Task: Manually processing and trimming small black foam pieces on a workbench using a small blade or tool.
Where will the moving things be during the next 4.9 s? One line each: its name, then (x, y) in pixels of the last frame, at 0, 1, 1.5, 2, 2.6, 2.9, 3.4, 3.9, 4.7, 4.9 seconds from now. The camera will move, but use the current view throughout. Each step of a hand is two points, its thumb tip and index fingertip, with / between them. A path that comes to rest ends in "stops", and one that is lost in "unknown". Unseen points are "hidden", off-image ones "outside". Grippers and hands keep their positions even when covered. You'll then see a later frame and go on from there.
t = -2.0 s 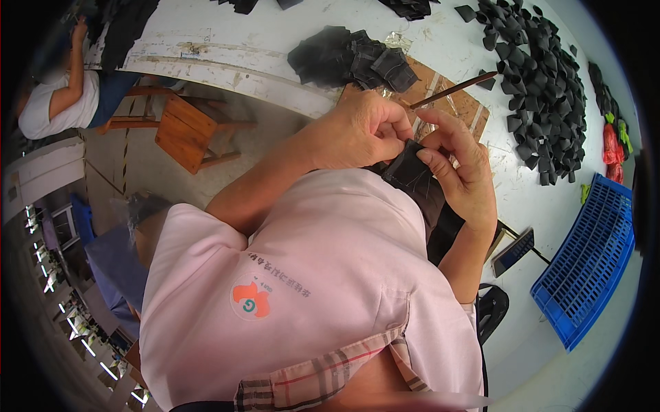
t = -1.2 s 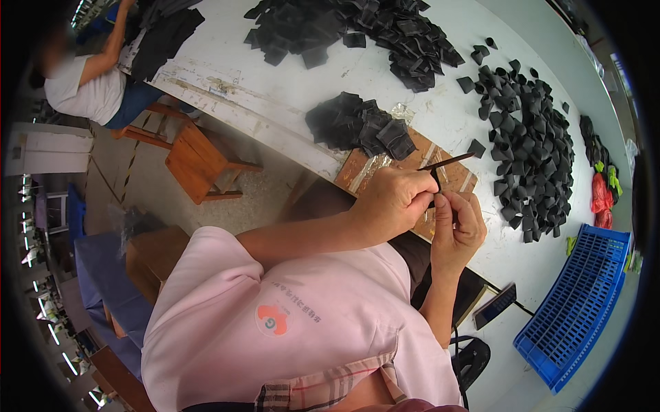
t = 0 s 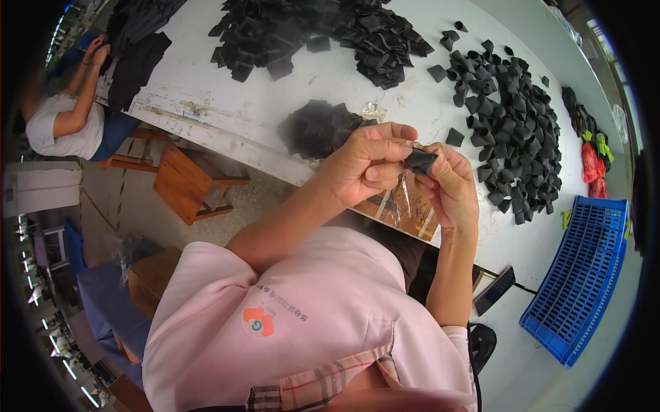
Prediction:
small black foam sleeve: (419, 161) (420, 164) (420, 156) (427, 163) (424, 158) (418, 153) (413, 152) (451, 144) (465, 154) (465, 154)
small black foam sleeve: hidden hidden hidden hidden hidden hidden hidden hidden (380, 143) (394, 167)
left hand: (400, 142)/(414, 131) (410, 151)/(411, 144) (413, 149)/(416, 137) (424, 155)/(430, 148) (410, 143)/(414, 137) (408, 144)/(411, 140) (419, 152)/(424, 140) (398, 143)/(396, 133) (371, 140)/(377, 137) (383, 161)/(393, 157)
right hand: (440, 143)/(430, 162) (435, 148)/(425, 165) (434, 141)/(421, 153) (417, 171)/(438, 155) (421, 173)/(435, 153) (420, 164)/(426, 152) (424, 163)/(428, 163) (467, 147)/(458, 147) (399, 179)/(395, 175) (389, 179)/(395, 183)

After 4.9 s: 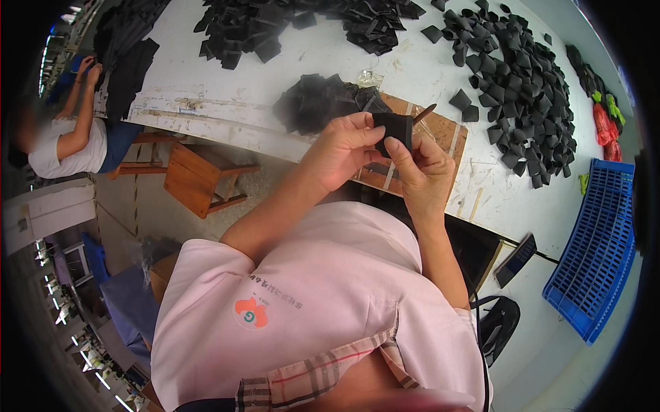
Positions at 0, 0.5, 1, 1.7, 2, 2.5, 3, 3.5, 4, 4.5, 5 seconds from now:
small black foam sleeve: (393, 132) (405, 135) (405, 142) (403, 130) (406, 134) (410, 133) (411, 128) (414, 135) (419, 120) (428, 122) (411, 114)
left hand: (381, 127)/(391, 122) (400, 140)/(396, 141) (399, 142)/(395, 142) (395, 132)/(394, 127) (401, 130)/(402, 120) (400, 134)/(398, 130) (401, 129)/(398, 119) (397, 122)/(400, 114) (398, 108)/(402, 101) (429, 112)/(430, 101) (392, 92)/(399, 90)
right hand: (390, 146)/(398, 150) (410, 155)/(417, 167) (412, 160)/(417, 167) (408, 147)/(411, 137) (420, 138)/(423, 133) (421, 143)/(425, 143) (424, 134)/(427, 127) (433, 122)/(429, 144) (432, 100)/(429, 127) (416, 131)/(436, 109) (418, 128)/(421, 128)

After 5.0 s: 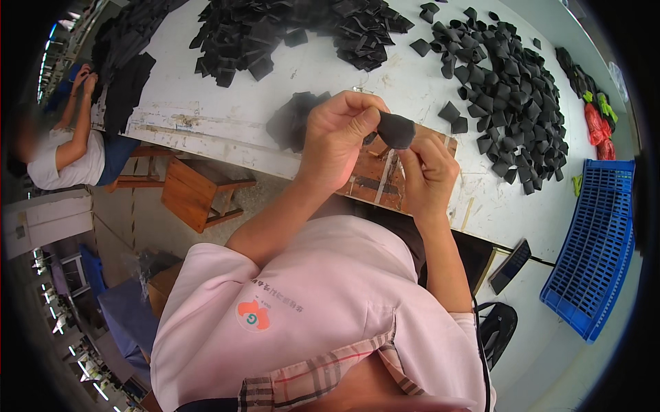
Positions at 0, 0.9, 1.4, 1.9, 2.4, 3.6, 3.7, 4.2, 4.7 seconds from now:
small black foam sleeve: (396, 131) (398, 128) (404, 126) (431, 135) (415, 161) (423, 168) (416, 173) hidden hidden
left hand: (376, 111)/(383, 108) (383, 121)/(391, 112) (404, 125)/(407, 118) (416, 154)/(411, 140) (407, 173)/(401, 172) (404, 172)/(406, 164) (408, 173)/(408, 172) (400, 197)/(398, 197) (372, 228)/(372, 225)
right hand: (404, 143)/(407, 143) (410, 138)/(414, 132) (405, 133)/(410, 128) (446, 149)/(430, 162) (421, 175)/(432, 169) (438, 168)/(439, 160) (434, 173)/(434, 161) (447, 173)/(441, 173) (417, 275)/(416, 271)

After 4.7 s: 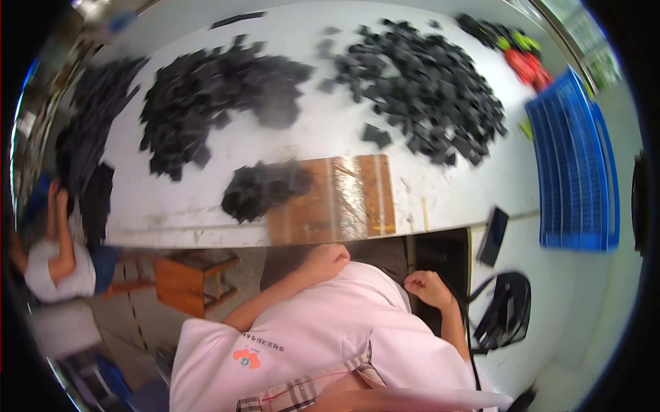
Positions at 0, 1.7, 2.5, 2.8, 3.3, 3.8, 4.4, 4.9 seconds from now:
left hand: (346, 263)/(346, 260) (340, 240)/(339, 241) (343, 236)/(343, 237) (340, 236)/(340, 236) (344, 236)/(343, 234) (350, 230)/(350, 230) (361, 236)/(360, 237) (361, 237)/(361, 238)
right hand: (406, 287)/(405, 285) (516, 328)/(502, 332) (400, 298)/(379, 299) (392, 290)/(375, 291) (368, 284)/(368, 276) (386, 310)/(377, 311) (374, 299)/(367, 293) (391, 283)/(375, 278)

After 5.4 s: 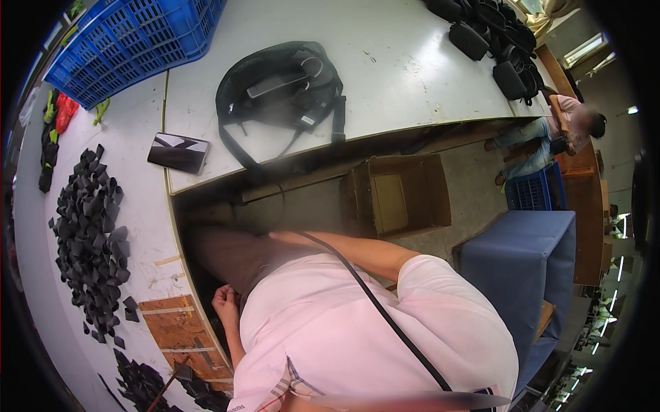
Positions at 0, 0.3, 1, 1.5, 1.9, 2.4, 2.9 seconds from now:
left hand: (230, 288)/(232, 287) (229, 291)/(231, 289) (232, 304)/(232, 302) (234, 314)/(233, 310) (232, 315)/(232, 313) (233, 308)/(232, 305) (233, 303)/(229, 293)
right hand: (270, 236)/(274, 249) (272, 242)/(281, 245) (257, 246)/(262, 254) (265, 247)/(267, 253) (256, 248)/(264, 251) (294, 249)/(317, 255) (307, 233)/(317, 233)

